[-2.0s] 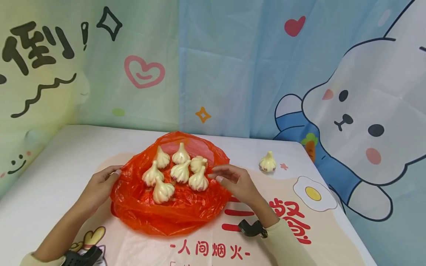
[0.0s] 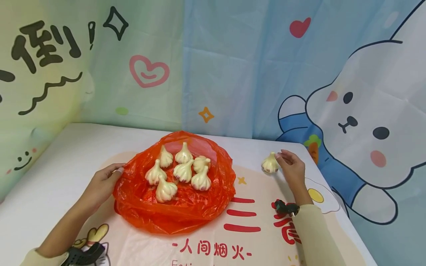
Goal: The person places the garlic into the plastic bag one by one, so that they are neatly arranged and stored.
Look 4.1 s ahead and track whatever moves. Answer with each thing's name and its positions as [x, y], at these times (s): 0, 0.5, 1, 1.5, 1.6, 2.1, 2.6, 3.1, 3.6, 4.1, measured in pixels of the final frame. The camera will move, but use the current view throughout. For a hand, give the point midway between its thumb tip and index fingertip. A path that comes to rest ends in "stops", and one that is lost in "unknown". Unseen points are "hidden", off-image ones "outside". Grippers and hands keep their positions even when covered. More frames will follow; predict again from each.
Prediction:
white garlic bulb: [270, 164] [271, 166] [268, 167] [264, 158] [262, 155] [244, 153] [223, 160] [205, 167] [190, 173] [183, 187]
right hand: [283, 152] [279, 153] [277, 154] [272, 147] [270, 144] [253, 142] [231, 148] [212, 155] [196, 161] [188, 174]

